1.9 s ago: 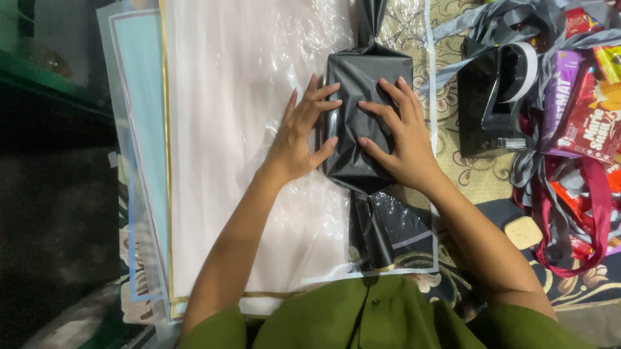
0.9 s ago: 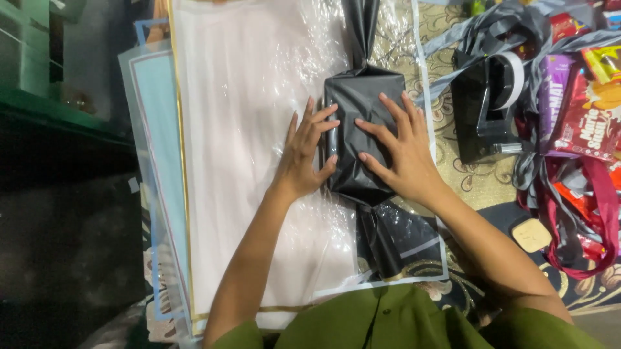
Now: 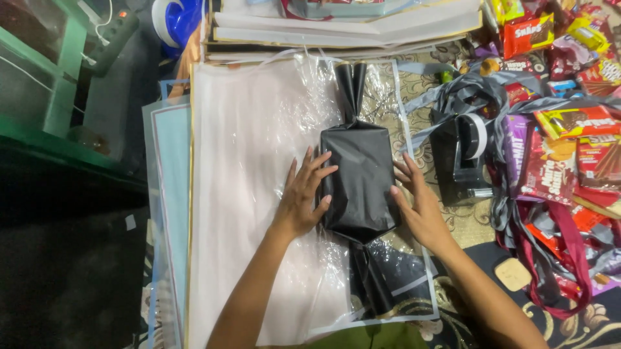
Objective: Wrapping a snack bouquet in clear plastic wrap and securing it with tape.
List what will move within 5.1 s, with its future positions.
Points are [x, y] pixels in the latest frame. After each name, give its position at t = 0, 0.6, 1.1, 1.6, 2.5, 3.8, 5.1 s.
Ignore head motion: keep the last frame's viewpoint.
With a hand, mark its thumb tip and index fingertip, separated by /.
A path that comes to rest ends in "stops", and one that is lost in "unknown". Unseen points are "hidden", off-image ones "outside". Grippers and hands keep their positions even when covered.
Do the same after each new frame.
piece of clear tape: hidden hidden hidden [482, 207] [486, 201] [327, 170] [336, 181]
right hand: [394, 189]/[405, 151] [494, 169]/[487, 179] [486, 174]/[485, 193] [488, 211]/[482, 217] [495, 202]/[488, 209] [329, 176]/[336, 178] [345, 180]/[373, 181]

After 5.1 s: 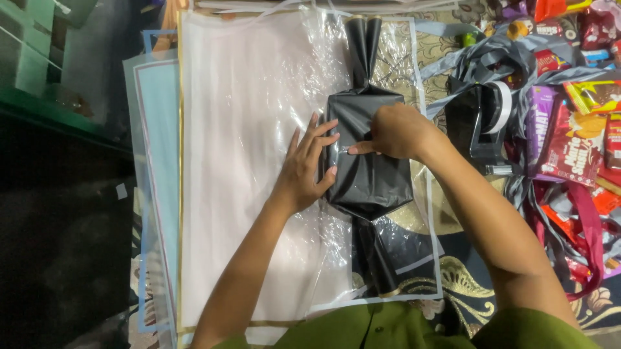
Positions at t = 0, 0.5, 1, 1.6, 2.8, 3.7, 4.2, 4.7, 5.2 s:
clear plastic wrap with white border: [340, 161] [338, 161] [338, 162] [344, 163] [369, 159] stops
left hand: [335, 171]/[340, 142] [335, 172]/[340, 141] [334, 172]/[341, 140] [338, 173]/[343, 140] [432, 202]/[432, 178] [403, 175]/[413, 140] [403, 192]/[419, 152] [405, 185]/[404, 162] [404, 184]/[408, 161]
right hand: [351, 151]/[382, 154] [386, 155]/[410, 164] [356, 147]/[373, 140] [360, 156]/[383, 143] [418, 173]/[422, 159] [412, 173]/[425, 160] [398, 192]/[397, 176] [417, 230]/[435, 242] [423, 180]/[427, 197]

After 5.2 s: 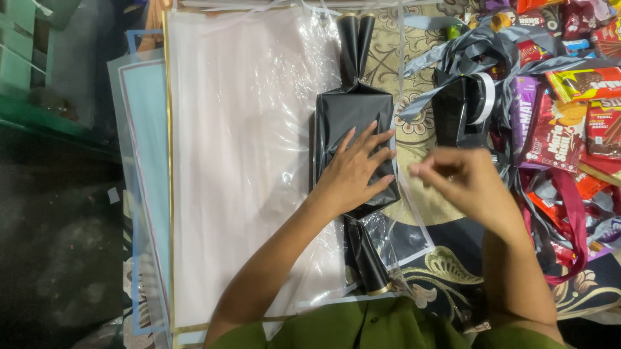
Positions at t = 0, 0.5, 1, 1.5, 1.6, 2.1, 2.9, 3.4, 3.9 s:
piece of clear tape: hidden hidden hidden hidden hidden [474, 150] [477, 170] [503, 168] [417, 126]
right hand: [411, 171]/[416, 188] [403, 91]/[397, 94] [400, 47]/[408, 42] [501, 134]/[498, 133] [504, 145]/[496, 146] [485, 147]/[483, 152] [482, 170]/[479, 176] [505, 167]/[500, 171] [414, 133]/[406, 123]

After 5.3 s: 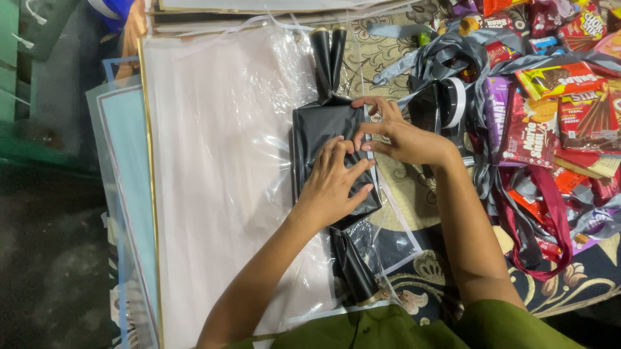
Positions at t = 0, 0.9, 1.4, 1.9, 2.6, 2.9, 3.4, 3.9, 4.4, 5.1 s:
left hand: [369, 187]/[362, 169] [369, 184]/[368, 165] [270, 121]/[268, 110] [295, 128]/[295, 106] [297, 127]/[297, 106] [300, 127]/[297, 106] [302, 128]/[297, 106] [311, 138]/[325, 125] [291, 145]/[309, 166] [293, 127]/[294, 111]
right hand: [357, 149]/[349, 146] [342, 154]/[336, 114] [380, 102]/[373, 105] [377, 108]/[353, 102] [377, 107]/[354, 101] [377, 106]/[354, 101] [372, 109]/[362, 103] [373, 119]/[350, 120] [384, 149]/[366, 153] [377, 113]/[378, 98]

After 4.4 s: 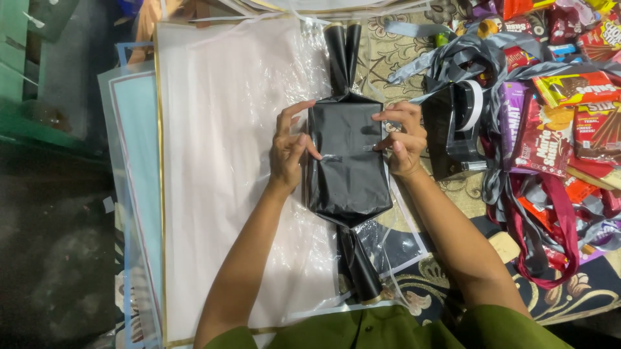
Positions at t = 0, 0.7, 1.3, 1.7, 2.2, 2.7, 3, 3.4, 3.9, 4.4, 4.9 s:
black-wrapped snack bouquet: [348, 161] [350, 159] [350, 157] [348, 157] [350, 159] [350, 155] [350, 155] [351, 153] [363, 142] [362, 130] [369, 128]
clear plastic wrap with white border: [348, 164] [350, 162] [350, 162] [348, 161] [350, 163] [350, 160] [350, 159] [351, 158] [365, 155] [375, 151] [376, 152]
left hand: [304, 137]/[320, 160] [306, 120]/[307, 104] [248, 106]/[260, 99] [301, 161]/[302, 150] [318, 221]/[316, 190] [327, 210]/[308, 176] [339, 223]/[304, 193] [343, 224]/[310, 192] [320, 221]/[322, 187] [315, 187]/[310, 159] [300, 207]/[287, 167]
right hand: [396, 147]/[377, 150] [392, 111]/[394, 95] [377, 140]/[385, 118] [392, 148]/[396, 130] [393, 222]/[394, 169] [370, 215]/[392, 168] [376, 220]/[392, 185] [394, 210]/[396, 178] [407, 186]/[416, 155] [395, 173]/[403, 132] [387, 187]/[381, 144]

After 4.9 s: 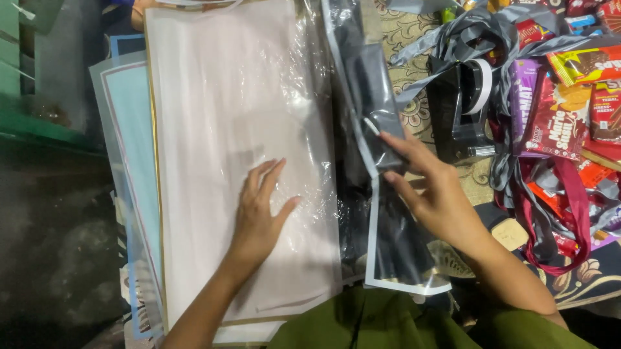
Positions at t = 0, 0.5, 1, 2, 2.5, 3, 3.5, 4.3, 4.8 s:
black-wrapped snack bouquet: [367, 118] [323, 124] [327, 126] [333, 121] [335, 123] [337, 119] [341, 118] [338, 115] [339, 113]
clear plastic wrap with white border: [375, 143] [328, 145] [332, 145] [335, 139] [337, 139] [339, 135] stops
left hand: [298, 201]/[283, 160] [294, 179]/[245, 147] [317, 208]/[293, 181] [328, 219]/[308, 193] [341, 229]/[331, 194] [340, 226]/[330, 188] [346, 231]/[335, 192] [338, 218]/[330, 187] [338, 219]/[315, 183]
right hand: [387, 180]/[379, 135] [347, 190]/[338, 162] [382, 180]/[388, 153] [370, 205]/[374, 186] [358, 206]/[353, 201] [356, 214]/[351, 198] [363, 217]/[362, 188] [358, 209]/[356, 183] [356, 208]/[356, 181]

